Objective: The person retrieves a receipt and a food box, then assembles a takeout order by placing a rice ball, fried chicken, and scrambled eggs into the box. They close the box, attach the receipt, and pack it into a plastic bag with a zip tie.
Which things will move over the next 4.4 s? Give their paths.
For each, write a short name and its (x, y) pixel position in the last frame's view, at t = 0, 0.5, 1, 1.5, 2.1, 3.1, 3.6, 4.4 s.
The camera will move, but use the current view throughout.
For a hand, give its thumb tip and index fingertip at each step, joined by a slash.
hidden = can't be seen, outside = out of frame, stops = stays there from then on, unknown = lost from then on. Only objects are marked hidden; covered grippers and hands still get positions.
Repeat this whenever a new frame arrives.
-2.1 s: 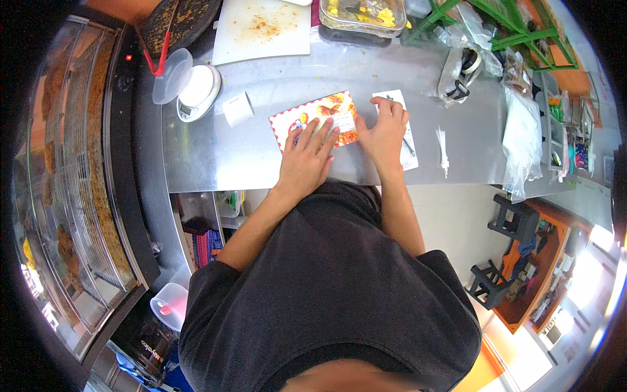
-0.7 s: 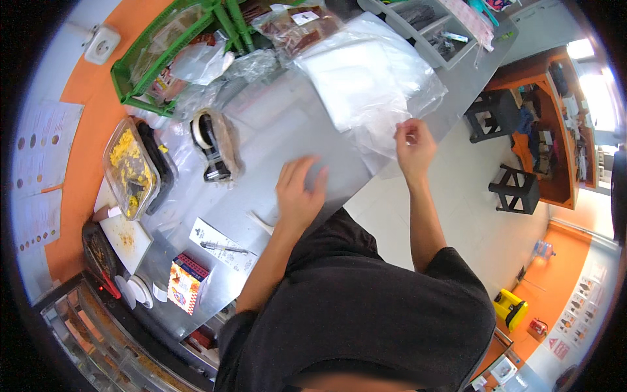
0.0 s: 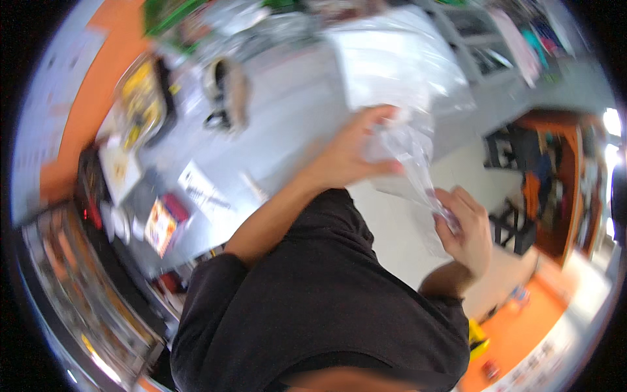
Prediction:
clear plastic carrier bag: (411, 162) (291, 241) (247, 295) (249, 272) (226, 265) (194, 278) (190, 264) (196, 257)
left hand: (398, 157)/(393, 119) (288, 248)/(265, 212) (221, 272)/(232, 269) (236, 266)/(235, 250) (215, 277)/(205, 277) (181, 277)/(176, 272) (182, 279)/(176, 268) (196, 270)/(181, 260)
right hand: (445, 219)/(439, 195) (342, 263)/(313, 245) (282, 310)/(262, 301) (275, 270)/(261, 262) (246, 246)/(242, 244) (202, 272)/(193, 266) (208, 259)/(198, 235) (207, 253)/(203, 244)

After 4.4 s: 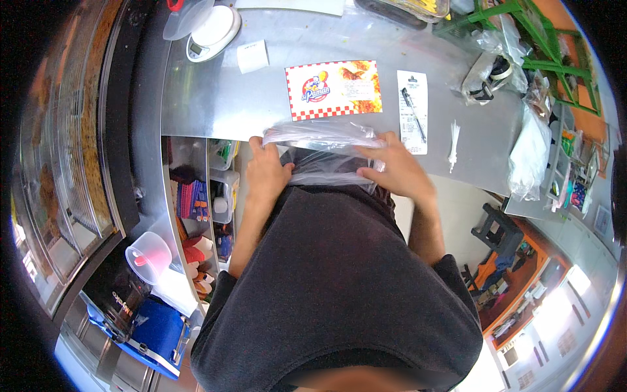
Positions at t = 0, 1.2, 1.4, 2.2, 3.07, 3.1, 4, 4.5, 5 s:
red-checkered food box: (333, 90) (319, 124) (324, 134) (334, 140) (333, 133) (333, 133) (341, 113) (343, 112) (332, 113)
clear plastic carrier bag: (323, 154) (325, 158) (324, 166) (329, 141) (329, 126) (328, 122) (333, 109) (339, 109) (332, 112)
long white paper receipt: (412, 112) (412, 112) (412, 112) (412, 112) (412, 112) (412, 112) (412, 112) (410, 112) (462, 150)
left hand: (288, 166)/(271, 139) (290, 162)/(299, 127) (296, 161)/(307, 124) (282, 142)/(278, 108) (304, 117)/(318, 95) (302, 119)/(315, 97) (254, 93)/(260, 61) (265, 134)/(254, 87) (271, 133)/(269, 86)
right hand: (369, 163)/(365, 150) (325, 155)/(310, 105) (333, 162)/(304, 120) (329, 160)/(309, 120) (319, 124)/(309, 104) (317, 124)/(306, 101) (393, 120)/(396, 102) (409, 136)/(436, 119) (474, 162)/(473, 136)

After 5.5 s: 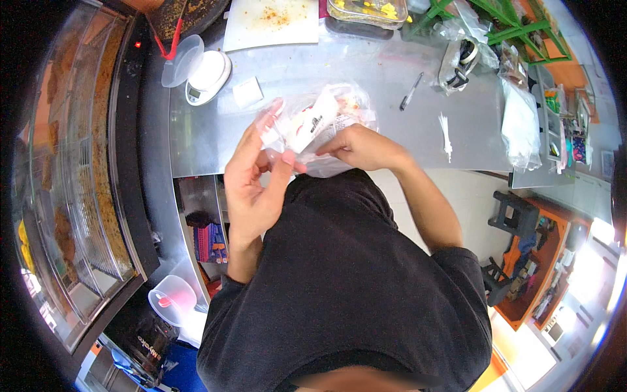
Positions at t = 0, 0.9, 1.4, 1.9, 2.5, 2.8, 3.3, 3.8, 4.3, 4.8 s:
red-checkered food box: (321, 122) (321, 122) (321, 122) (333, 122) (358, 112) (332, 126) (334, 126) (323, 126) stops
clear plastic carrier bag: (321, 129) (323, 134) (332, 125) (330, 120) (343, 113) (316, 133) (330, 127) (311, 132) (296, 132) (306, 127)
long white paper receipt: (313, 120) (317, 125) (312, 137) (335, 119) (355, 110) (330, 125) (354, 122) (312, 116) stops
small clear plastic packet: hidden hidden hidden (462, 31) (477, 28) (474, 84) (400, 136) (292, 136) hidden hidden
left hand: (290, 152)/(277, 105) (297, 157)/(291, 117) (293, 149)/(287, 106) (252, 133)/(242, 116) (277, 87)/(213, 71) (247, 146)/(226, 146) (265, 149)/(246, 135) (279, 161)/(273, 143) (273, 162)/(273, 142) (265, 160)/(264, 144)
right hand: (333, 153)/(315, 152) (324, 139)/(324, 99) (332, 156)/(303, 107) (456, 37)/(457, 28) (501, 32)/(500, 29) (481, 81)/(475, 77) (427, 125)/(413, 125) (284, 163)/(279, 158) (281, 165)/(276, 159) (287, 161)/(290, 157)

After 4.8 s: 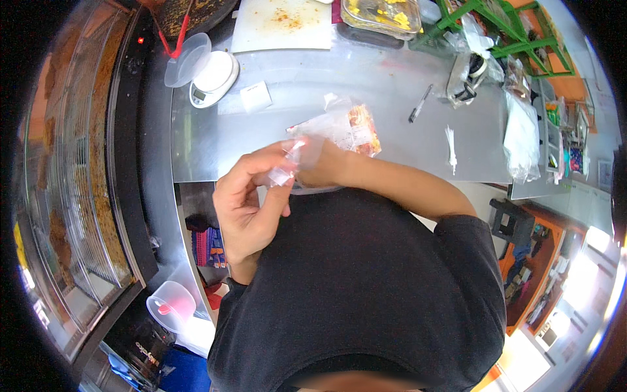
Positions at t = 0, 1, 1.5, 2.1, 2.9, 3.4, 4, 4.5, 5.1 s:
red-checkered food box: (336, 139) (336, 139) (329, 140) (341, 141) (361, 161) (423, 150) (414, 162) (393, 151) (353, 145)
clear plastic carrier bag: (328, 142) (342, 144) (321, 141) (321, 139) (342, 156) (369, 144) (381, 144) (362, 133) (339, 150)
long white paper receipt: (336, 127) (336, 127) hidden hidden hidden (420, 153) (398, 172) (387, 152) (354, 153)
left hand: (283, 175)/(283, 159) (321, 146)/(323, 136) (318, 147)/(317, 132) (340, 150)/(352, 120) (363, 151)/(369, 136) (413, 148)/(422, 120) (399, 123)/(398, 96) (388, 138)/(391, 110) (335, 147)/(350, 126)
right hand: (295, 170)/(298, 166) (384, 173)/(356, 103) (337, 142)/(331, 118) (284, 154)/(293, 141) (352, 125)/(332, 128) (424, 137)/(390, 100) (433, 155)/(414, 104) (415, 153)/(402, 112) (442, 170)/(446, 166)

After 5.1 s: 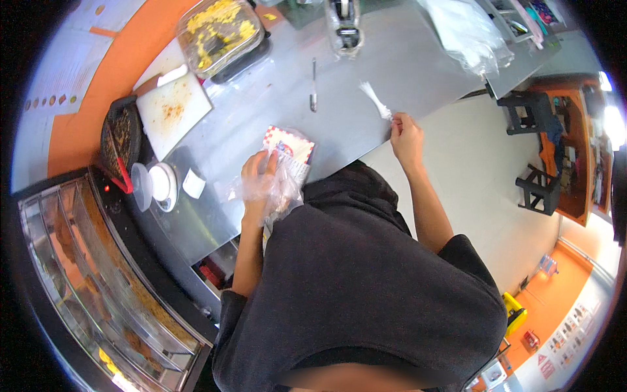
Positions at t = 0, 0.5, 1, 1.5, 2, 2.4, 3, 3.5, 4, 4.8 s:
clear plastic carrier bag: (276, 178) (277, 173) (274, 168) (273, 163) (277, 173) (285, 182) stops
long white paper receipt: (289, 172) (289, 169) (289, 169) (288, 168) (272, 163) (269, 162) stops
white zip tie: (380, 106) (387, 114) (389, 125) (345, 176) hidden hidden hidden hidden hidden hidden
left hand: (274, 176)/(270, 154) (276, 170)/(272, 171) (281, 170)/(272, 171) (281, 167)/(273, 168) (274, 183)/(274, 171) (267, 182)/(266, 169) (275, 176)/(272, 172) (275, 178)/(272, 174) (275, 176)/(272, 173) (280, 175)/(278, 169)
right hand: (394, 124)/(395, 117) (399, 127)/(399, 123) (396, 145)/(400, 143) (361, 179)/(360, 178) (287, 171)/(284, 166) (274, 169)/(273, 164) (286, 170)/(283, 167) stops

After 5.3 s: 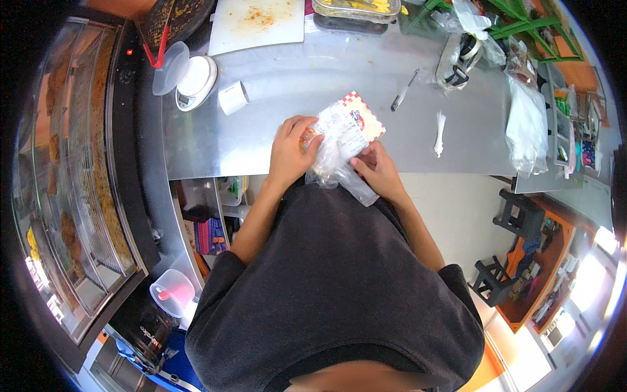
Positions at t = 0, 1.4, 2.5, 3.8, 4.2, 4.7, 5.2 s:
red-checkered food box: (343, 131) (299, 96) stops
clear plastic carrier bag: (340, 149) (306, 89) stops
long white paper receipt: (340, 130) (305, 94) stops
small white sticker label: (233, 98) (226, 102) (261, 137) (345, 96) (297, 121) (299, 142) (329, 124)
white sticker backing paper: hidden hidden hidden (268, 165) (278, 162) (269, 151) hidden
left hand: (318, 134)/(312, 119) (230, 106)/(222, 102) (252, 138)/(255, 131) (288, 140)/(292, 138) (283, 125)/(293, 128) (285, 148)/(285, 148) (318, 136)/(314, 133)
right hand: (355, 160)/(362, 153) (231, 97)/(230, 84) (273, 130)/(272, 122) (338, 87)/(342, 82) (307, 131)/(305, 124) (309, 139)/(311, 133) (341, 124)/(344, 118)

